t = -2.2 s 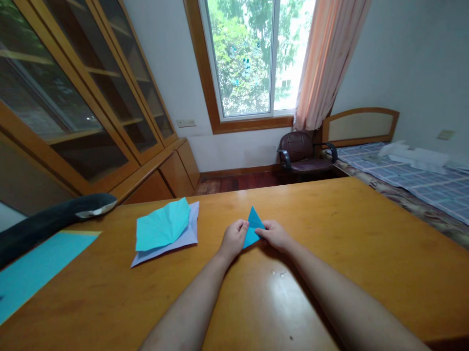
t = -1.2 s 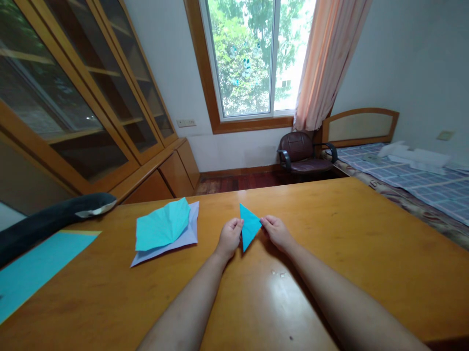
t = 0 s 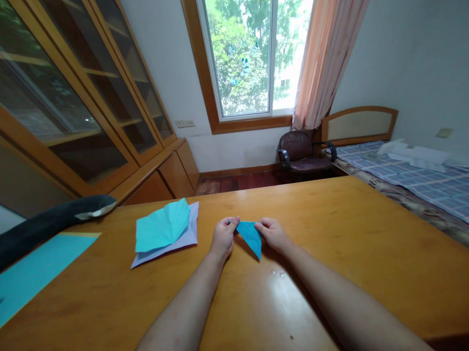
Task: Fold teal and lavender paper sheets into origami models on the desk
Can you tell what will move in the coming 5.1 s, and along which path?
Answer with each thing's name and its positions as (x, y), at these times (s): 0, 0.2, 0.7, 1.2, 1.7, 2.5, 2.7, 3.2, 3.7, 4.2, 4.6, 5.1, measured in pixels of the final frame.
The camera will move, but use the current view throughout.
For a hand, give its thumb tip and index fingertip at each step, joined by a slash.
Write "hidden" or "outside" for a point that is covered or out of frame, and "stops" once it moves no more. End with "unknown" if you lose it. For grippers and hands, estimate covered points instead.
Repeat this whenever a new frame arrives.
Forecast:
teal folded origami paper: (251, 236) (249, 233) (252, 218) (248, 220) (249, 224) (256, 236) (255, 236) (256, 234) (254, 231) stops
left hand: (241, 218)/(238, 223) (237, 216)/(234, 222) (230, 214)/(232, 210) (251, 231)/(243, 208) (255, 230)/(249, 213) (256, 235)/(256, 219) (257, 235)/(255, 219) (252, 231)/(253, 220) (247, 231)/(253, 223) (255, 236)/(253, 224) (253, 238)/(252, 226) (253, 237)/(249, 227)
right hand: (254, 224)/(260, 232) (253, 226)/(259, 233) (258, 220)/(262, 229) (257, 221)/(259, 230) (255, 226)/(254, 214) (253, 230)/(247, 219) (255, 228)/(248, 220) (257, 227)/(251, 220) (257, 232)/(252, 223) (259, 231)/(255, 223) (262, 236)/(256, 229) (262, 234)/(258, 227)

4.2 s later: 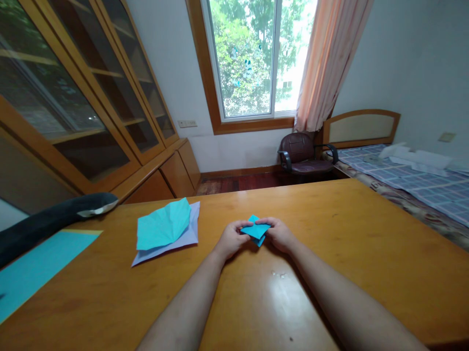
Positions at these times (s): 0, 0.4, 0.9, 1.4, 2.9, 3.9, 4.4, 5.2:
left hand: (256, 237)/(253, 225) (253, 239)/(252, 226) (253, 238)/(249, 227) (251, 231)/(248, 227) (253, 230)/(256, 229) (255, 235)/(254, 228) (253, 233)/(244, 231) (249, 226)/(248, 226)
right hand: (259, 232)/(256, 224) (263, 237)/(256, 230) (262, 235)/(258, 228) (260, 231)/(263, 227) (257, 225)/(262, 226) (258, 226)/(262, 225) (260, 222)/(262, 222) (254, 229)/(249, 224)

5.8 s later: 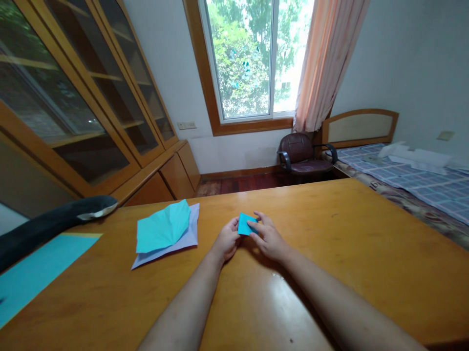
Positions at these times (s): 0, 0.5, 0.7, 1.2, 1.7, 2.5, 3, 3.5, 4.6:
left hand: (251, 233)/(249, 220) (244, 236)/(240, 212) (248, 235)/(244, 221) (250, 233)/(249, 224) (251, 227)/(252, 227) (250, 225)/(244, 226) (254, 231)/(252, 227) (253, 230)/(250, 225) (252, 229)/(249, 224)
right hand: (251, 236)/(246, 223) (257, 231)/(248, 227) (262, 233)/(252, 226) (257, 230)/(256, 227) (257, 225)/(259, 230) (256, 224)/(263, 227) (255, 228)/(260, 228) (257, 224)/(262, 225) (258, 222)/(259, 224)

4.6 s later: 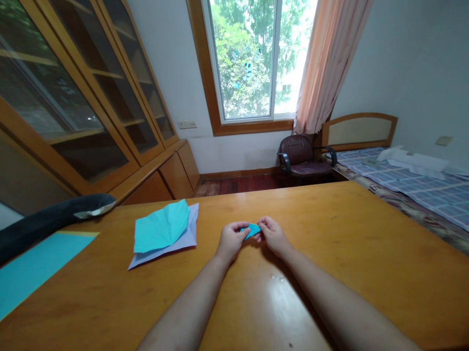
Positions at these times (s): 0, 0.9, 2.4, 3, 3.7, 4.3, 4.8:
left hand: (251, 230)/(249, 226) (258, 232)/(255, 225) (255, 239)/(255, 227) (251, 230)/(246, 218) (250, 226)/(255, 227) (255, 232)/(253, 231) (257, 234)/(254, 231)
right hand: (257, 223)/(259, 226) (254, 228)/(255, 224) (258, 232)/(256, 229) (255, 229)/(261, 225) (256, 230)/(256, 225) stops

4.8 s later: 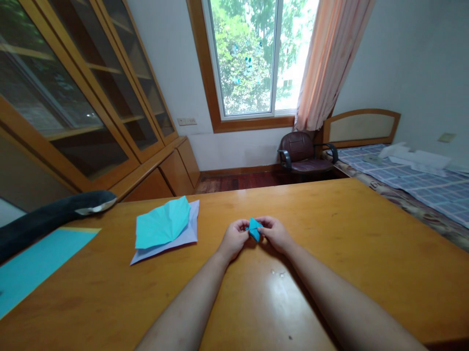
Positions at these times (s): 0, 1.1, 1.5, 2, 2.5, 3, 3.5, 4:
teal folded origami paper: (254, 229) (254, 230) (254, 233) (256, 236) (256, 236) (245, 227) (237, 221) (242, 223)
left hand: (258, 231)/(255, 228) (254, 226)/(254, 218) (254, 228)/(254, 220) (259, 237)/(260, 230) (253, 235)/(256, 227) (247, 230)/(249, 220) (248, 223)/(248, 216) (242, 217)/(241, 215)
right hand: (255, 229)/(254, 223) (255, 226)/(252, 227) (255, 230)/(255, 229) (257, 231)/(255, 228) (259, 232)/(257, 231) (254, 232)/(247, 230) (248, 241)/(244, 220) (253, 227)/(250, 219)

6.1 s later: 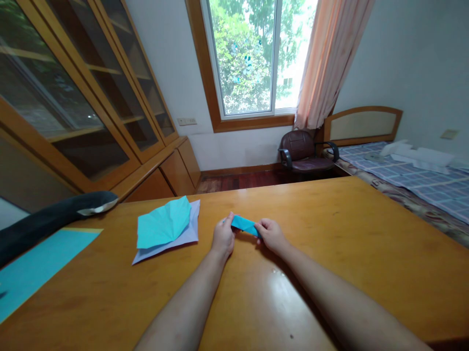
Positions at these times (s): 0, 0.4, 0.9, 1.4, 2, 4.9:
teal folded origami paper: (244, 225) (246, 221) (246, 221) (247, 223) (246, 225) (307, 190)
right hand: (254, 224)/(256, 229) (257, 220)/(258, 220) (258, 223)/(260, 219) (256, 221)/(256, 222) (256, 229)/(249, 222) (313, 197)/(312, 193)

